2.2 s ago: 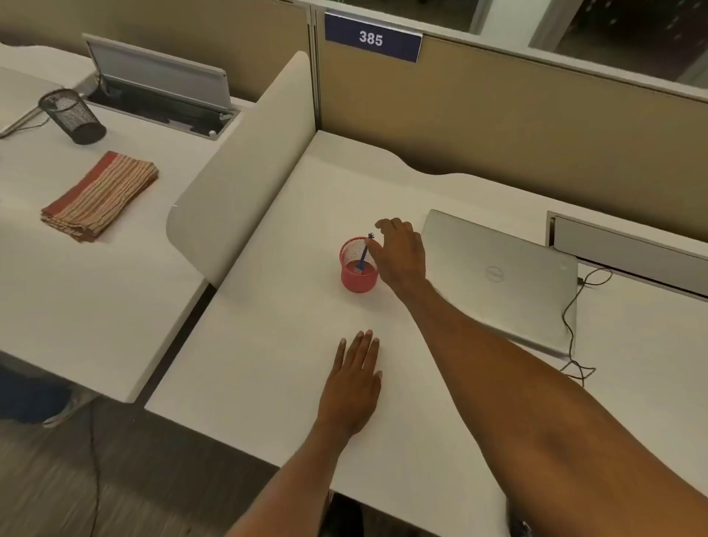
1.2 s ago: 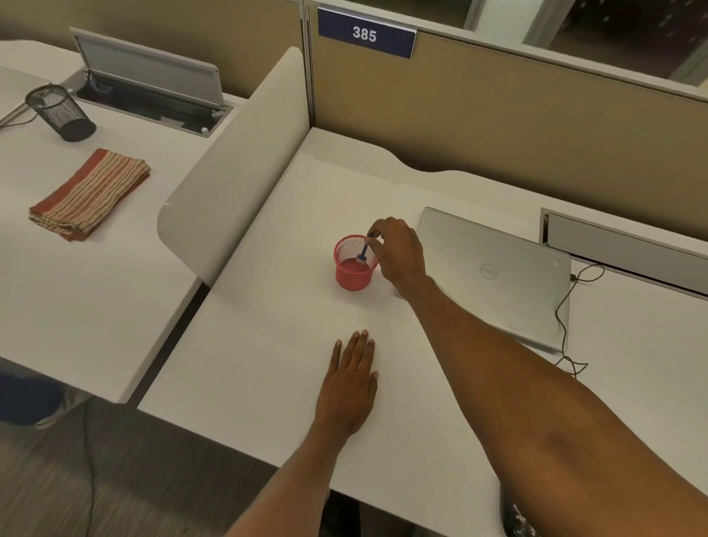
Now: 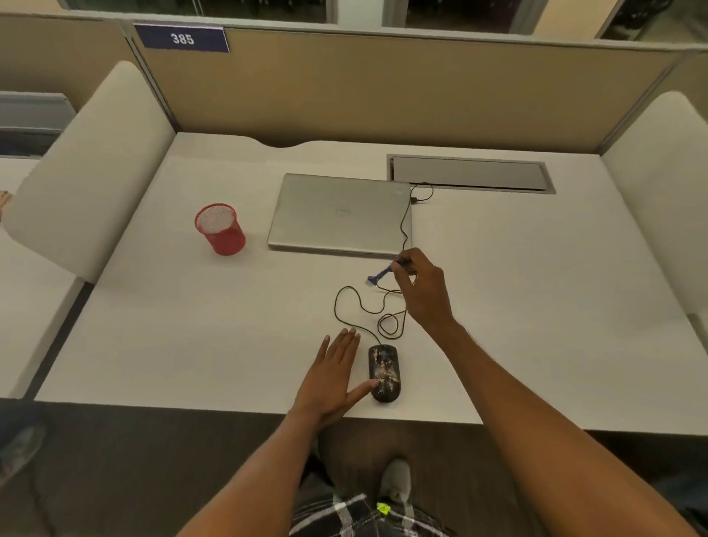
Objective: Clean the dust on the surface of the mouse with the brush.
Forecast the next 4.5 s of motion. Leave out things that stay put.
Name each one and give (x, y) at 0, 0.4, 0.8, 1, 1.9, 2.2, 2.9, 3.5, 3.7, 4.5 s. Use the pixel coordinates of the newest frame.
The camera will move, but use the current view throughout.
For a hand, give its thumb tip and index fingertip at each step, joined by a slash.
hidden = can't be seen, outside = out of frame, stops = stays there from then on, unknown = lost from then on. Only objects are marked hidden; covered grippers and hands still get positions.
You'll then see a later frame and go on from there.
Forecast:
small blue brush: (385, 272) (422, 300) (436, 315) (435, 320) (437, 353) (438, 383) (421, 458) (410, 475) (409, 488) outside
black wired mouse: (384, 372) (384, 372) (387, 374) (386, 374) (386, 377) (386, 395) (378, 431) (377, 464) (379, 462) (402, 491)
left hand: (376, 376)/(357, 331) (402, 406)/(377, 335) (402, 405)/(379, 334) (399, 408)/(377, 336) (400, 410)/(378, 342) (403, 431)/(379, 357) (389, 480)/(375, 389) (383, 515)/(380, 417) (386, 517)/(380, 416) outside/(400, 443)
right hand: (396, 264)/(397, 263) (434, 295)/(435, 292) (447, 310)/(448, 307) (447, 315)/(448, 311) (447, 351)/(449, 346) (450, 385)/(446, 377) (438, 471)/(436, 456) (426, 502)/(428, 477) (426, 512)/(424, 493) outside

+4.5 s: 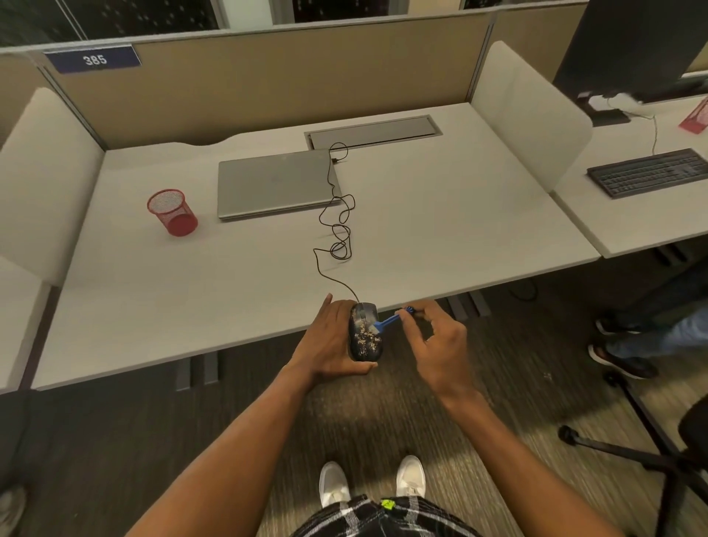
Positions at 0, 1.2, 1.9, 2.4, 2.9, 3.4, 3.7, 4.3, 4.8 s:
small blue brush: (393, 319) (399, 335) (401, 325) (398, 322) (397, 322) (397, 313) (396, 314) (392, 316) (390, 333)
black wired mouse: (365, 332) (375, 345) (378, 347) (377, 345) (377, 344) (374, 342) (372, 342) (364, 347) (365, 346)
left hand: (381, 360)/(356, 303) (391, 377)/(364, 316) (393, 379)/(366, 317) (395, 376)/(365, 315) (395, 377)/(364, 315) (393, 373)/(361, 313) (391, 373)/(359, 314) (385, 376)/(353, 318) (384, 376)/(354, 317)
right hand: (405, 317)/(405, 309) (409, 329)/(407, 323) (413, 318)/(414, 313) (410, 314)/(412, 310) (409, 313)/(410, 308) (407, 305)/(408, 300) (407, 305)/(407, 301) (404, 318)/(400, 312) (404, 323)/(403, 318)

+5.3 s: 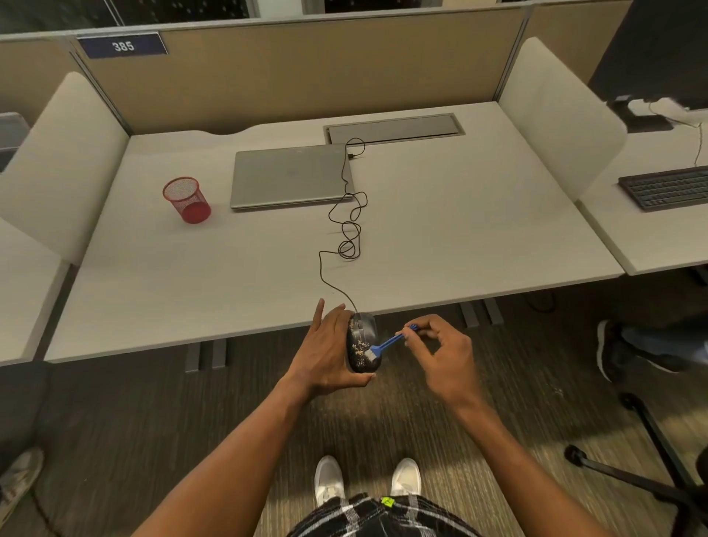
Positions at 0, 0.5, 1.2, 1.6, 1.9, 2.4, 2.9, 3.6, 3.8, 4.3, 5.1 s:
small blue brush: (389, 342) (385, 345) (390, 334) (381, 331) (392, 321) (396, 315) (386, 353) (377, 359) (386, 337) (373, 362) (381, 345)
right hand: (408, 333)/(407, 328) (401, 336)/(401, 330) (406, 333)/(406, 326) (396, 325)/(397, 319) (407, 317)/(407, 310) (411, 308)/(412, 304) (404, 359)/(398, 349) (386, 361)/(385, 355) (396, 348)/(395, 337) (384, 362)/(382, 356) (390, 347)/(388, 337)

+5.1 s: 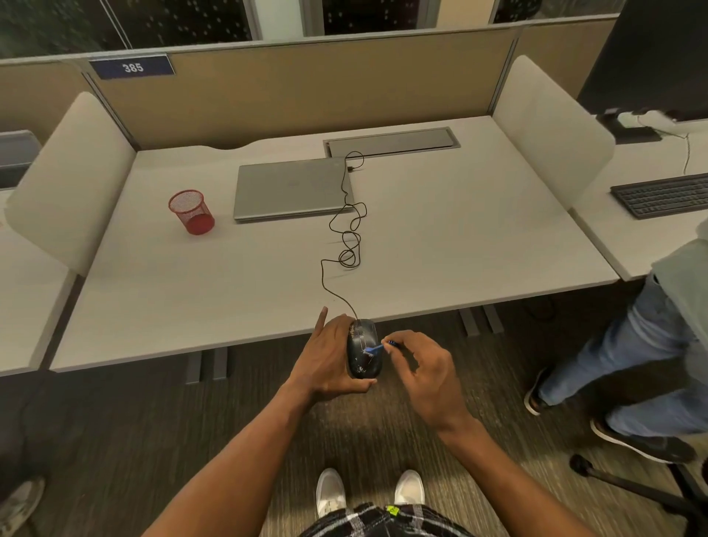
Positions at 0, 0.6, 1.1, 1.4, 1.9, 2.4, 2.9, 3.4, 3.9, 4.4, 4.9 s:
small blue brush: (381, 348) (395, 324) (394, 318) (385, 316) (384, 312) (389, 320) (393, 334) (401, 362) (383, 384) (386, 358) (373, 382)
right hand: (389, 350)/(387, 340) (409, 317)/(411, 312) (409, 308)/(411, 305) (400, 305)/(401, 301) (404, 299)/(404, 297) (400, 315)/(398, 310) (408, 334)/(403, 329) (416, 360)/(408, 354) (395, 387)/(391, 377) (398, 366)/(394, 355) (380, 382)/(379, 375)

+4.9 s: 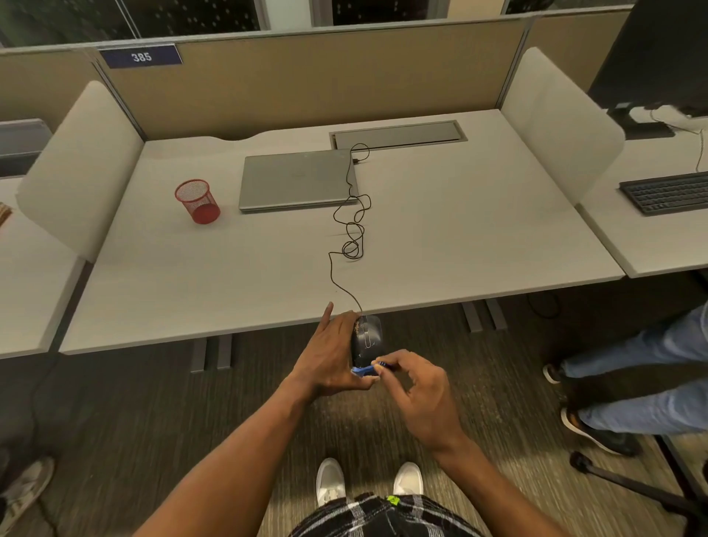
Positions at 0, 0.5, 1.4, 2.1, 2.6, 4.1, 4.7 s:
small blue brush: (372, 369) (383, 346) (411, 338) (380, 362) (363, 365) (373, 359) (372, 355)
black wired mouse: (367, 343) (368, 345) (367, 344) (369, 346) (367, 343) (361, 336) (356, 332)
left hand: (383, 377)/(360, 315) (384, 377)/(361, 315) (382, 377)/(360, 315) (385, 380)/(363, 318) (383, 378)/(361, 314) (378, 369)/(355, 306) (372, 364)/(349, 303)
right hand: (379, 369)/(378, 363) (392, 359)/(392, 345) (422, 344)/(423, 334) (390, 368)/(385, 357) (371, 392)/(363, 379) (383, 360)/(382, 348) (385, 368)/(381, 359)

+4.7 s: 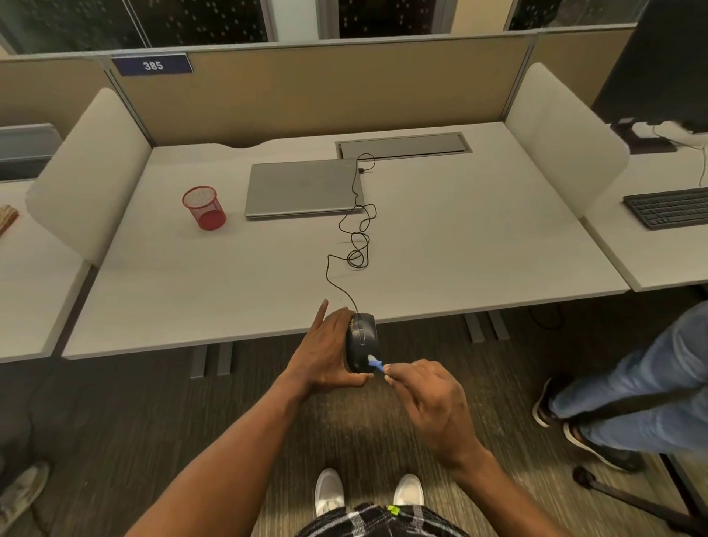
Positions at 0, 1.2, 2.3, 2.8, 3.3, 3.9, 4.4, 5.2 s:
small blue brush: (379, 367) (376, 374) (380, 325) (367, 338) (356, 349) (388, 335) (394, 338) (377, 334)
right hand: (393, 380)/(388, 371) (393, 375)/(387, 366) (392, 330)/(382, 320) (383, 345)/(371, 333) (371, 350)/(360, 340) (396, 336)/(394, 328) (404, 334)/(404, 332) (383, 332)/(379, 331)

